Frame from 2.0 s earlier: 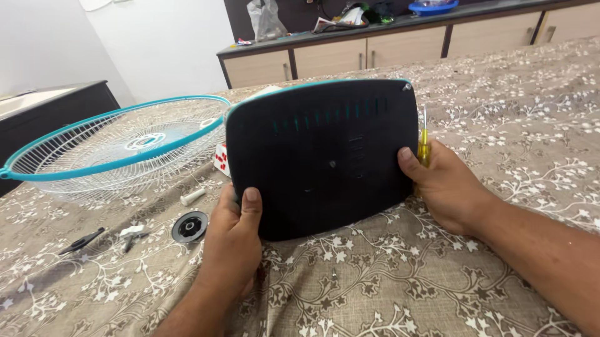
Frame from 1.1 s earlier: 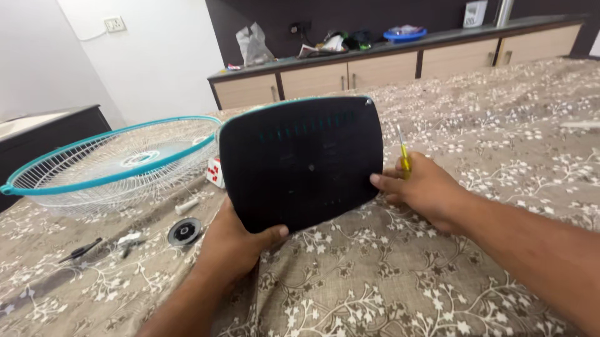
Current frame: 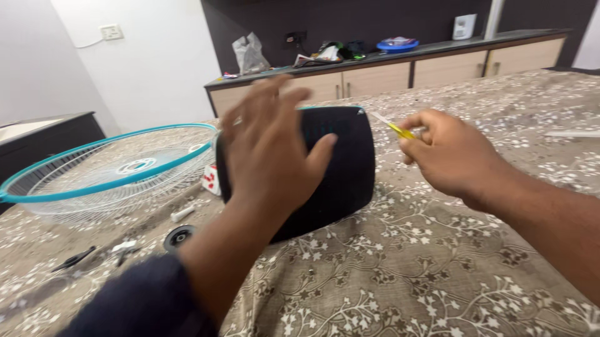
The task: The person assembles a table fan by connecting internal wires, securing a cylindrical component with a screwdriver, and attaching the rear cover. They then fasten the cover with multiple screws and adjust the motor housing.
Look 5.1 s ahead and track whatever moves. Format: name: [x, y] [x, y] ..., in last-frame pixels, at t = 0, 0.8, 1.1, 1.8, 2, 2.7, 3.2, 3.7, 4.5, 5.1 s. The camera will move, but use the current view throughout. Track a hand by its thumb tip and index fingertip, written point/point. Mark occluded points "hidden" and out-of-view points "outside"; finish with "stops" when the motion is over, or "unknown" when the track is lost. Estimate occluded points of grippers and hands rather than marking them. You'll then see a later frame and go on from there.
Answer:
teal table fan body with black base plate: [309, 176] [300, 172] [301, 171] [298, 168] [298, 170] [300, 171] [297, 169] stops
yellow-handled screwdriver: [400, 131] [400, 115] [391, 106] [394, 104] [410, 99] [411, 112] [387, 108] [392, 106] [387, 108] [394, 102]
left hand: [328, 144]/[299, 97] [366, 122]/[338, 118] [366, 123]/[340, 118] [364, 125]/[336, 119] [363, 126]/[336, 121] [364, 125]/[339, 121] [363, 125]/[338, 122] [362, 126]/[337, 125] [361, 142]/[335, 121] [361, 144]/[334, 125]
right hand: [406, 143]/[410, 134] [408, 123]/[407, 116] [400, 104]/[407, 101] [392, 99]/[412, 117] [391, 98]/[400, 107] [394, 97]/[400, 114] [407, 104]/[432, 119] [395, 115]/[403, 107] [409, 116]/[431, 122] [387, 115]/[407, 110]

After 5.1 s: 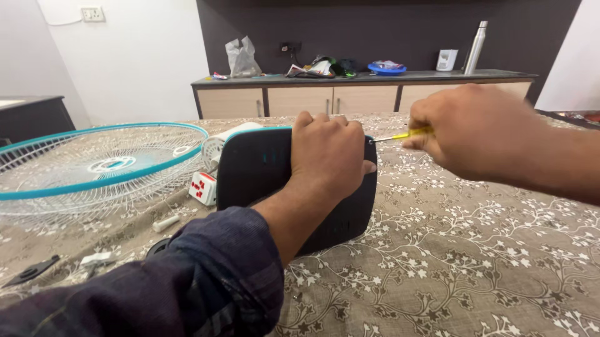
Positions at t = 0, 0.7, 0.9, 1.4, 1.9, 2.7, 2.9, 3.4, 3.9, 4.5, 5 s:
yellow-handled screwdriver: [412, 134] [408, 150] [408, 142] [418, 154] [402, 145] [398, 156] [394, 168] [403, 235] stops
left hand: [373, 172]/[347, 149] [374, 173]/[350, 146] [376, 172]/[352, 146] [376, 170]/[354, 145] [378, 169]/[356, 145] [376, 172]/[351, 145] [374, 173]/[354, 143] [299, 240]/[300, 231] [307, 303]/[297, 301] [250, 270]/[246, 267] [249, 266]/[241, 275]
right hand: [405, 145]/[424, 143] [413, 160]/[422, 167] [416, 146]/[441, 153] [414, 137]/[419, 160] [418, 149]/[448, 167] [396, 147]/[391, 174] [403, 174]/[412, 194] [390, 248]/[415, 252] [396, 250]/[420, 256] stops

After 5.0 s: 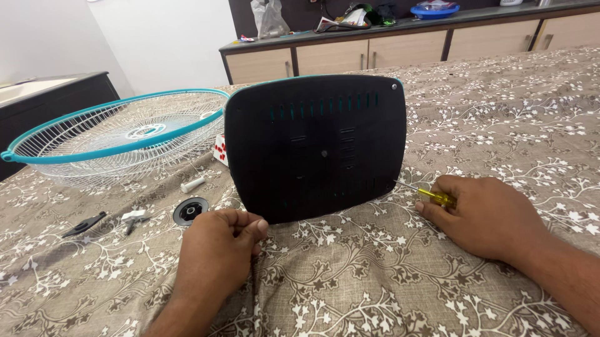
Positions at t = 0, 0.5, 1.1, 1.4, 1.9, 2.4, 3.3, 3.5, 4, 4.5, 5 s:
teal table fan body with black base plate: [322, 153] [322, 153] [322, 153] [322, 153] [320, 152] [321, 152] [319, 153] [320, 152] [330, 154] [330, 153] [360, 134]
yellow-handled screwdriver: [433, 196] [434, 195] [433, 195] [433, 194] [432, 195] [399, 180] [296, 251] [297, 250] [318, 252] [319, 250] [382, 217]
small silver screw: hidden hidden hidden hidden hidden hidden [269, 219] [271, 219] [283, 222] [285, 220] [344, 205]
left hand: [267, 224]/[260, 233] [267, 222]/[257, 228] [264, 220]/[246, 229] [270, 216]/[242, 223] [273, 219]/[238, 190] [273, 218]/[244, 194] [262, 221]/[249, 187] [263, 222]/[250, 189] [278, 224]/[262, 191] [282, 224]/[262, 195] [337, 213]/[321, 188]
right hand: [421, 209]/[447, 213] [421, 207]/[447, 212] [421, 208]/[445, 211] [421, 208]/[445, 211] [420, 209]/[445, 211] [411, 194]/[403, 200] [293, 248]/[289, 260] [297, 247]/[294, 259] [324, 249]/[313, 260] [327, 250]/[316, 255] [386, 230]/[397, 226]

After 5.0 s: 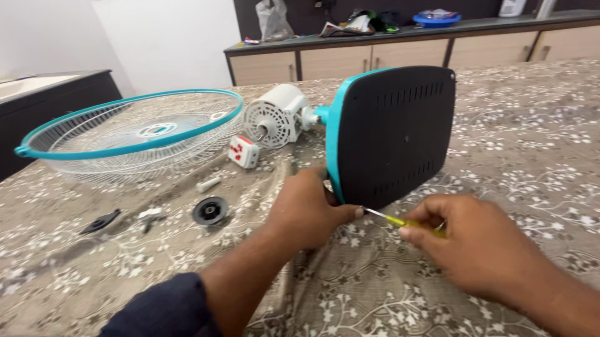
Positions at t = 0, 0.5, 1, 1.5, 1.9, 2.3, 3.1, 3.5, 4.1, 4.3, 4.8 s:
yellow-handled screwdriver: [401, 222] [420, 223] [419, 223] [416, 227] [416, 219] [412, 217] [409, 220] [416, 218] [418, 211] [422, 216] [416, 216]
small silver screw: [363, 209] [372, 206] stops
left hand: [358, 216]/[340, 190] [368, 211]/[350, 197] [368, 209]/[351, 196] stops
right hand: [407, 235]/[416, 232] [412, 229]/[432, 228] [407, 221]/[427, 223] [412, 224]/[428, 226] [419, 212]/[427, 224] [426, 222]/[436, 238] [417, 222]/[432, 234] [432, 220]/[439, 240] [432, 208]/[447, 227] [425, 220]/[444, 220] [428, 221]/[439, 230]

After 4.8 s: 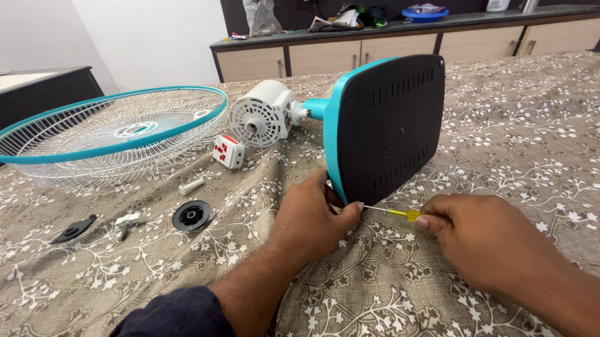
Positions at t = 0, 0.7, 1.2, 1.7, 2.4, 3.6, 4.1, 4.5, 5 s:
right hand: [420, 221]/[432, 229] [422, 221]/[419, 214] [423, 230]/[410, 217] [424, 231]/[409, 217] [427, 228]/[430, 219] [428, 232]/[429, 220] [409, 224]/[420, 237] [417, 219]/[435, 242] [420, 237]/[430, 238]

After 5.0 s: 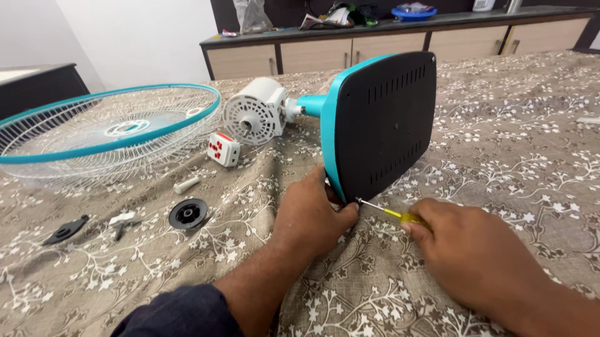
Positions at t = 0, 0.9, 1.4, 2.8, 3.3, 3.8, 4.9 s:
yellow-handled screwdriver: [404, 217] [393, 216] [404, 215] [399, 222] [394, 224] [392, 218] [392, 218]
right hand: [415, 233]/[424, 233] [408, 220]/[424, 229] [415, 211]/[427, 234] [406, 231]/[422, 239] [395, 234]/[403, 238] [397, 212]/[399, 230] [407, 220]/[420, 241]

